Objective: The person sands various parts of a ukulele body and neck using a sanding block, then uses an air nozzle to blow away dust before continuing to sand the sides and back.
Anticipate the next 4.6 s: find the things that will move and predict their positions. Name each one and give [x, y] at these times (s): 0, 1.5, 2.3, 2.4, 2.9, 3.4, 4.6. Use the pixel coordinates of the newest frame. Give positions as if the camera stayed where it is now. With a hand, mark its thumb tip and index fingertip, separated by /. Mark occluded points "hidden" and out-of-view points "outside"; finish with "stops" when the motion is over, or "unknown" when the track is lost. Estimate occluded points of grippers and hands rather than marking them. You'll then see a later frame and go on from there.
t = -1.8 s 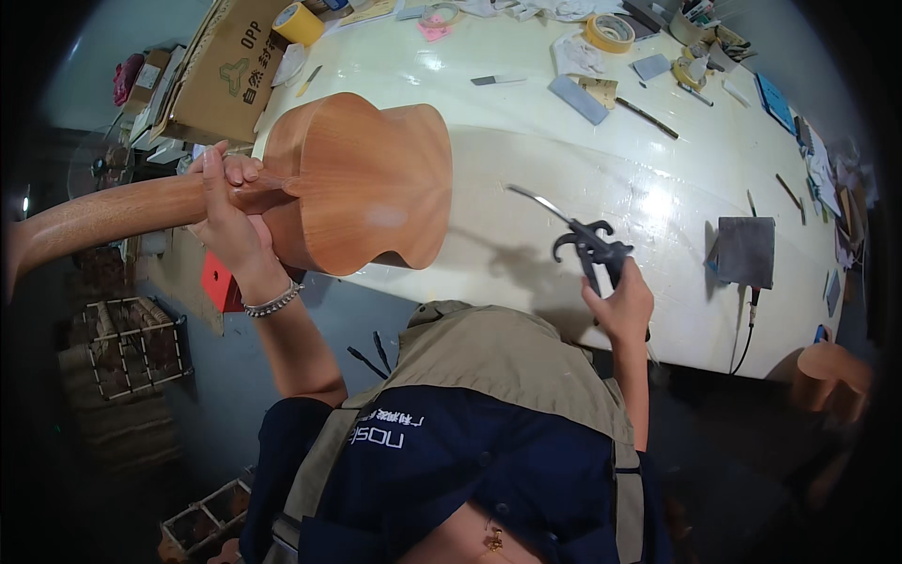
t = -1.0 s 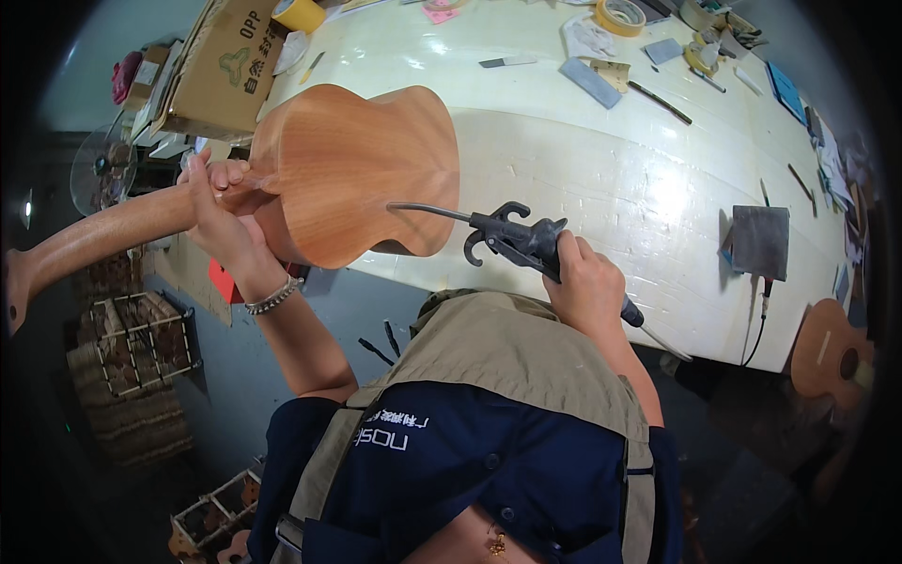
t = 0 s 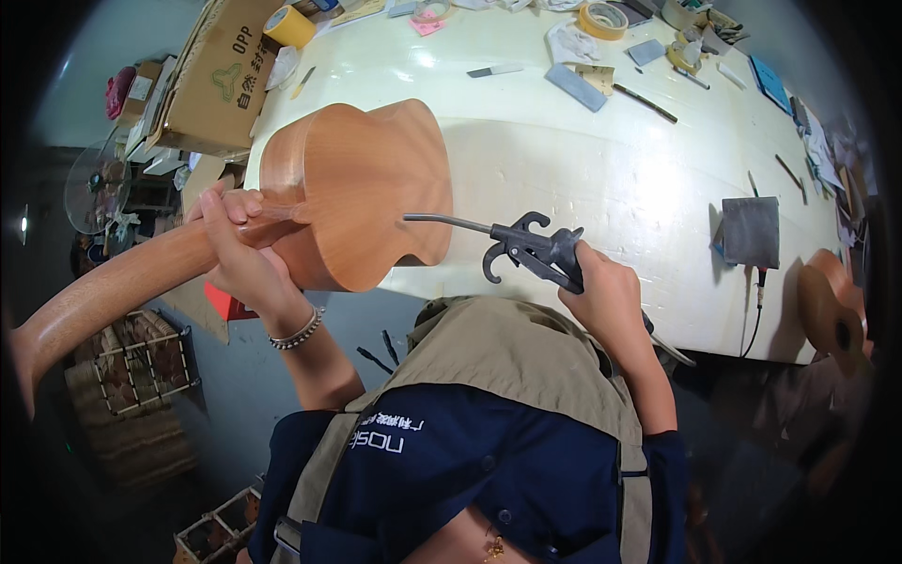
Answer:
wooden ukulele: [342, 199] [350, 192] [337, 198] [328, 210] [291, 351] [368, 527] [403, 503]
black air blow gun: [550, 255] [558, 243] [538, 274] [569, 229] [656, 198] stops
left hand: [206, 194]/[213, 183] [209, 189]/[218, 177] [196, 212]/[202, 200] [191, 233]/[199, 221] [198, 438]/[201, 428] [340, 527]/[341, 521] [379, 535]/[382, 525]
right hand: [572, 274]/[583, 247] [602, 258]/[599, 260] [575, 286]/[583, 255] [586, 264]/[600, 232] [531, 207]/[531, 186] [434, 359]/[439, 353] [398, 377]/[405, 369]

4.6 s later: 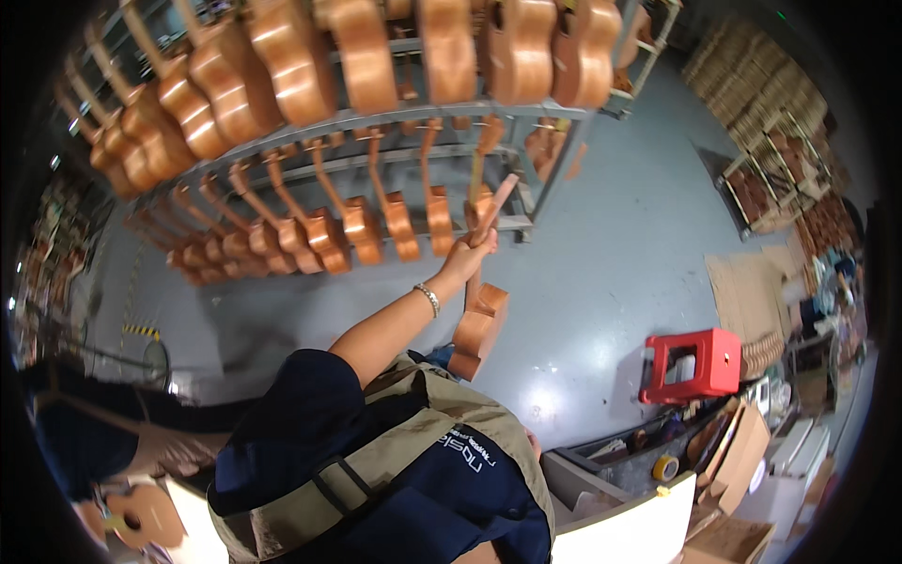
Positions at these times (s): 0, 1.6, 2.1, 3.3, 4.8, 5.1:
wooden ukulele: [478, 321] [534, 202] [518, 193] hidden hidden hidden
wooden ukulele with taped fretboard: [479, 211] [479, 211] [477, 216] [561, 465] outside outside
left hand: [494, 234]/[495, 242] [538, 175]/[524, 175] [474, 169]/[466, 166] [692, 202]/[683, 228] outside unknown

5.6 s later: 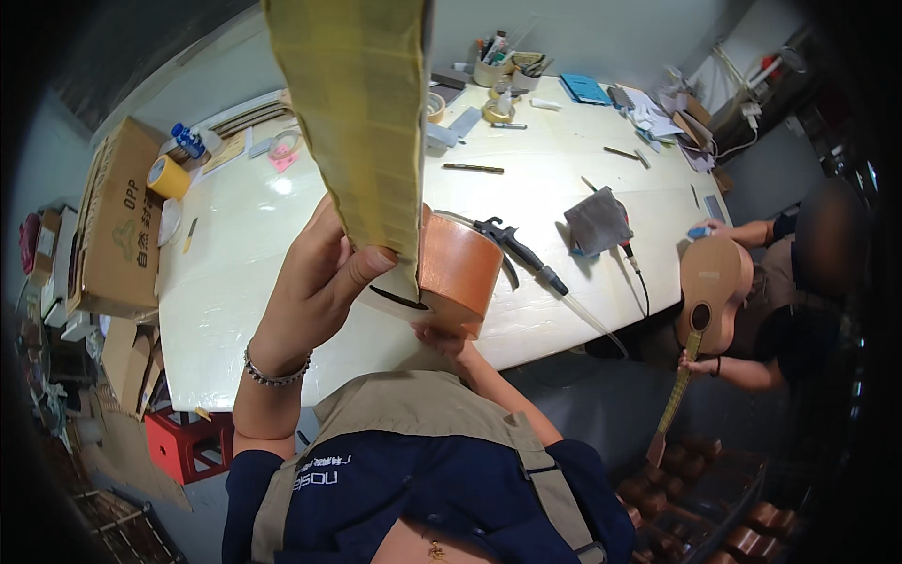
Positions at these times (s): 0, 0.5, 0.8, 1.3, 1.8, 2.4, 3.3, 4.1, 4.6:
wooden ukulele with taped fretboard: [444, 268] [478, 281] [428, 251] [386, 264] [454, 290] [475, 297] [449, 285] [392, 271] [290, 241]
left hand: [386, 243]/[399, 219] [475, 251]/[484, 219] [439, 200]/[430, 129] [349, 177]/[267, 90] [464, 249]/[415, 141] [507, 259]/[476, 158] [462, 236]/[424, 178] [358, 211]/[331, 155] [194, 209]/[168, 169]
right hand: [422, 334]/[416, 318] [428, 330]/[430, 310] [459, 309]/[452, 294] [464, 299]/[434, 293] [449, 282]/[421, 278] [459, 301]/[433, 296] [484, 305]/[496, 285] [467, 278]/[480, 256] [424, 239]/[427, 233]

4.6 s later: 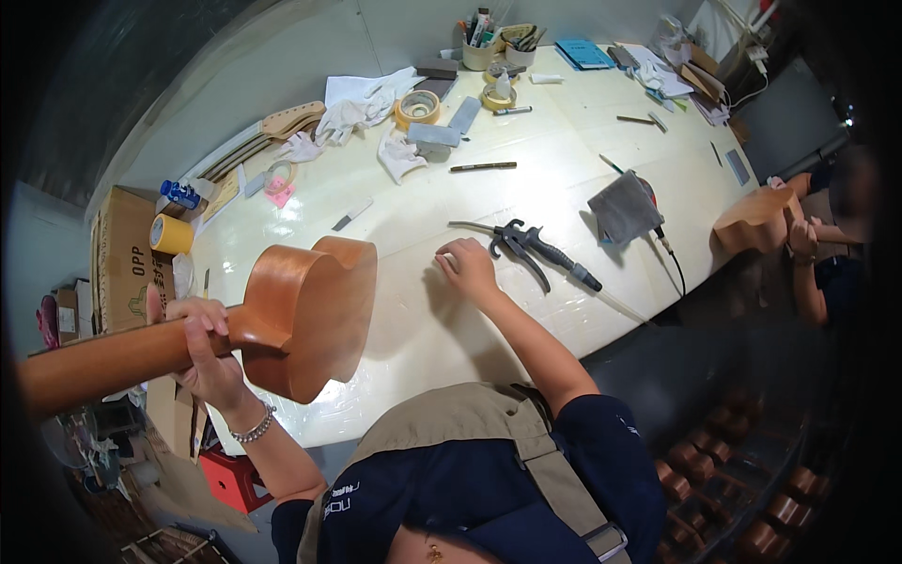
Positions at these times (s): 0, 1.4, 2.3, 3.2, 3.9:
wooden ukulele with taped fretboard: [299, 321] [286, 386] [332, 432] [307, 406] [257, 387]
gray sandpaper piece: [434, 135] [446, 281] [411, 305] [399, 352] [396, 355]
left hand: [191, 321]/[152, 282] [220, 312]/[220, 283] [418, 312]/[396, 236] [364, 344]/[345, 268] [198, 270]/[203, 230]
right hand: [442, 256]/[444, 248] [462, 278]/[458, 258] [379, 302]/[388, 279] [381, 299]/[386, 284] [388, 314]/[388, 292]

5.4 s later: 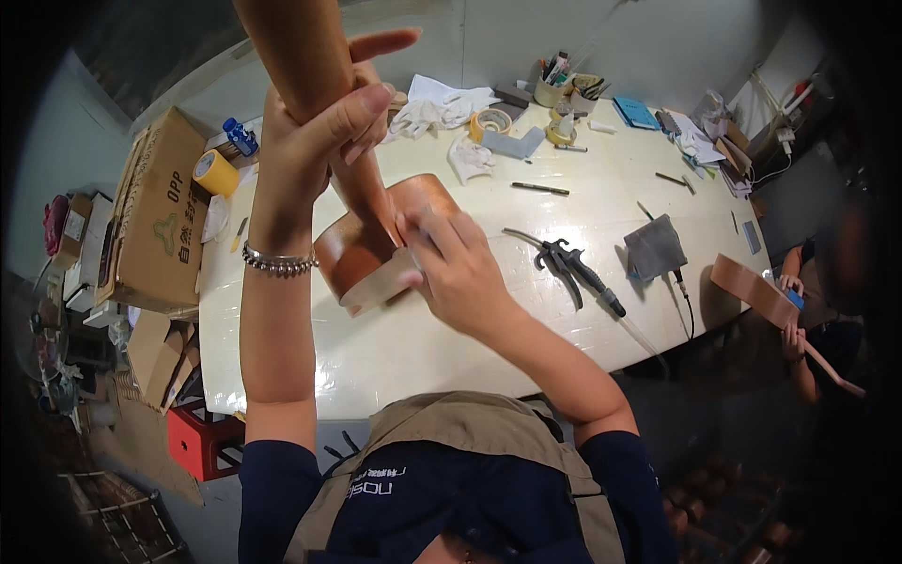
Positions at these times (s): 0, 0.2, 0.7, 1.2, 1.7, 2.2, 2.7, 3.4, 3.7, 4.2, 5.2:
wooden ukulele with taped fretboard: [374, 237] [371, 232] [379, 233] [384, 233] [382, 228] [399, 221] [409, 228] [414, 235] [411, 244] [404, 239] [406, 231]
gray sandpaper piece: [419, 230] [418, 234] [445, 243] [416, 230] [414, 225] [417, 206] [416, 190] [456, 273] [475, 266] [441, 249] [444, 240]
left hand: [385, 85]/[394, 52] [375, 81]/[382, 35] [371, 89]/[383, 67] [399, 107]/[410, 82] [390, 104]/[407, 59] [406, 101]/[418, 75] [422, 99]/[432, 59] [415, 109]/[421, 74] [419, 120]/[425, 79] [419, 121]/[425, 79] [423, 108]/[431, 44]
right hand: [395, 274]/[406, 220] [392, 276]/[406, 225] [430, 293]/[440, 238] [416, 278]/[415, 229] [413, 280]/[414, 240] [416, 285]/[415, 227] [423, 276]/[419, 213] [476, 296]/[460, 273] [472, 259]/[473, 232] [426, 285]/[432, 237] [447, 275]/[428, 242]

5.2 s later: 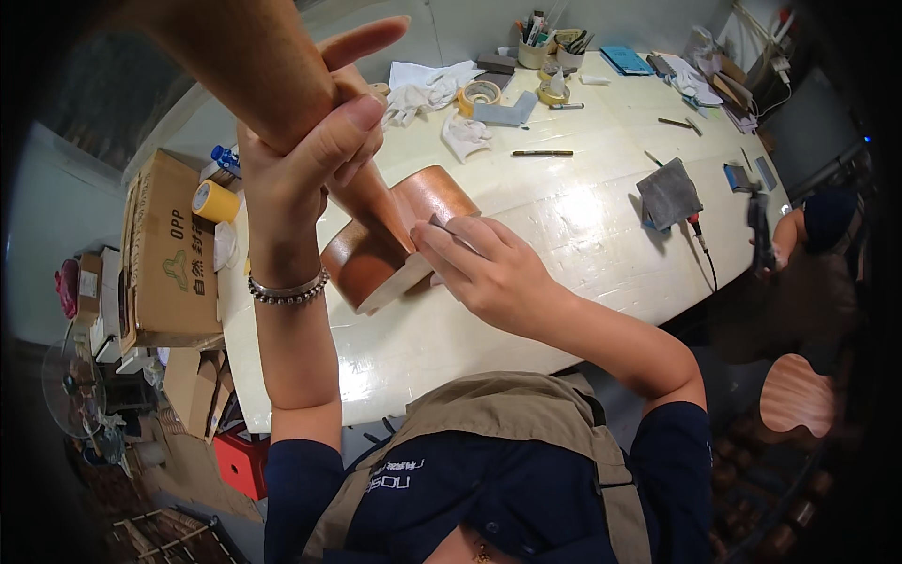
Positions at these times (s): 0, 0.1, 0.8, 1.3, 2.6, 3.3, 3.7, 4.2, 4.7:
wooden ukulele with taped fretboard: [383, 234] [382, 232] [382, 231] [377, 239] [380, 230] [376, 229] [370, 232] [364, 236] [356, 239]
gray sandpaper piece: [441, 228] [431, 204] [417, 217] [408, 174] [442, 215] [413, 207] [418, 224] [461, 269] [424, 237]
left hand: [367, 98]/[370, 27] [378, 95]/[379, 24] [350, 101]/[359, 54] [361, 103]/[369, 52] [344, 94]/[352, 31] [342, 99]/[355, 47] [339, 100]/[346, 58] [301, 108]/[313, 40] [306, 112]/[318, 44]
right hand: [451, 264]/[424, 234] [450, 257]/[426, 229] [423, 281]/[418, 231] [422, 260]/[407, 197] [422, 277]/[414, 219] [441, 264]/[417, 239] [435, 261]/[414, 237] [456, 301]/[436, 253] [408, 281]/[391, 216]

